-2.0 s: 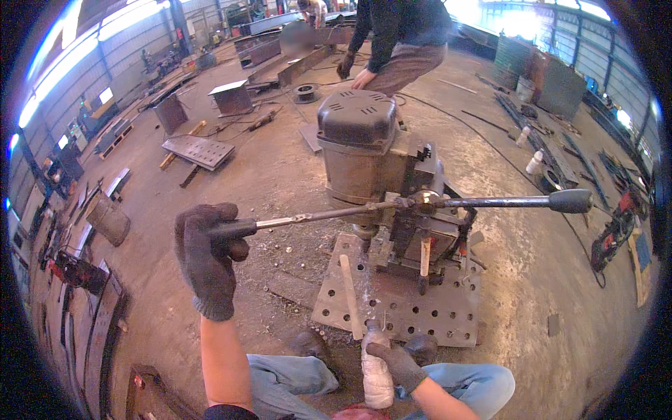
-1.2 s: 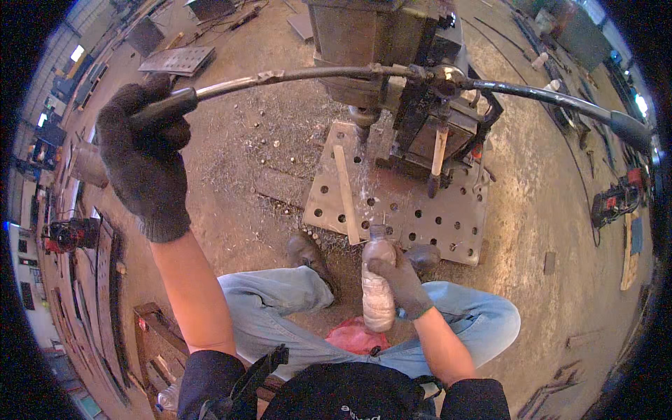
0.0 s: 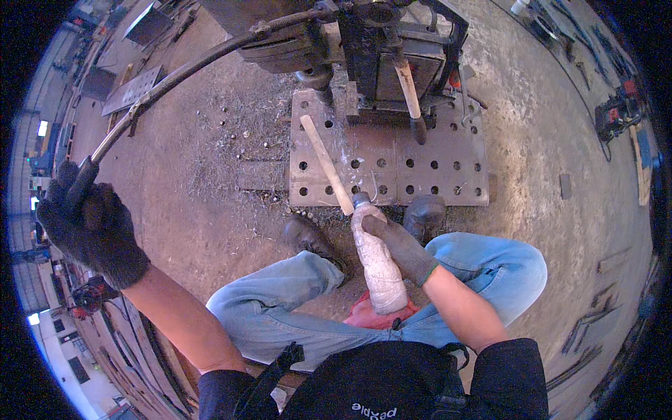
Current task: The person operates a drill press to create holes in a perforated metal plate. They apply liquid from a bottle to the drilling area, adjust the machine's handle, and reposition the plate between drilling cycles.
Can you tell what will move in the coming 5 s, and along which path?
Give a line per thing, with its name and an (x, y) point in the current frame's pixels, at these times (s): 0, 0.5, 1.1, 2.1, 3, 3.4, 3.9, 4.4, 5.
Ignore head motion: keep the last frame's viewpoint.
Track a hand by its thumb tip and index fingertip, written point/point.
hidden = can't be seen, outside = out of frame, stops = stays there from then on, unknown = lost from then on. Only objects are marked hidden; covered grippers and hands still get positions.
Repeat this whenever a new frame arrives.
drill press feed handle with black grips: (271, 27) (266, 29) (266, 29) (272, 29) (233, 44) (268, 32) (285, 34) (279, 35) (287, 35)
left hand: (59, 198)/(60, 170) (90, 181)/(85, 168) (72, 189)/(80, 164) (94, 180)/(87, 163) (91, 181)/(95, 159) (87, 187)/(97, 166) (75, 194)/(91, 176) (100, 180)/(107, 171) (87, 187)/(105, 178)
right hand: (366, 220)/(359, 232) (367, 224)/(360, 215) (367, 219)/(362, 219) (377, 213)/(367, 224) (379, 216)/(372, 221) (382, 208)/(371, 221) (371, 223)/(367, 215) (376, 213)/(368, 227) (366, 226)/(365, 213)

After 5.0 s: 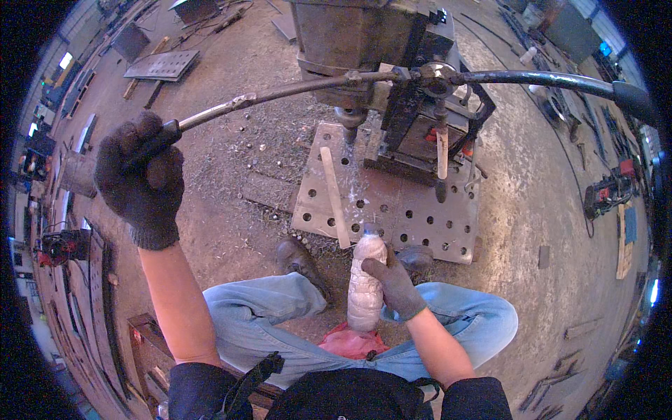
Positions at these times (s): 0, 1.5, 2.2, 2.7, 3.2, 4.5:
drill press feed handle with black grips: (357, 77) (357, 79) (356, 79) (355, 79) (359, 80) (388, 80)
left hand: (120, 137)/(140, 136) (110, 145)/(134, 137) (131, 136)/(124, 112) (142, 128)/(147, 117) (161, 123)/(159, 120) (160, 132)/(163, 129)

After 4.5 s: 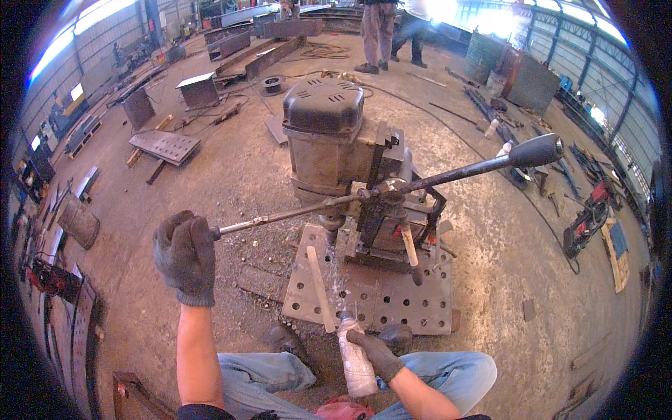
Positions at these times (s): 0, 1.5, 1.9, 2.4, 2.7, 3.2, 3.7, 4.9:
drill press feed handle with black grips: (355, 197) (351, 198) (355, 197) (332, 198) (329, 196) (329, 193) (328, 194) (322, 190)
left hand: (192, 223)/(194, 221) (201, 225)/(199, 226) (201, 221)/(199, 223) (192, 217)/(191, 215) (187, 215)/(186, 212) (183, 210)/(182, 207) (185, 214)/(182, 207) (180, 215)/(175, 202)
right hand: (349, 336)/(344, 339) (351, 336)/(350, 331) (356, 333)/(348, 340) (352, 333)/(347, 339) (351, 331)/(346, 340) (348, 335)/(348, 328) (353, 331)/(345, 339) (338, 344)/(341, 330)

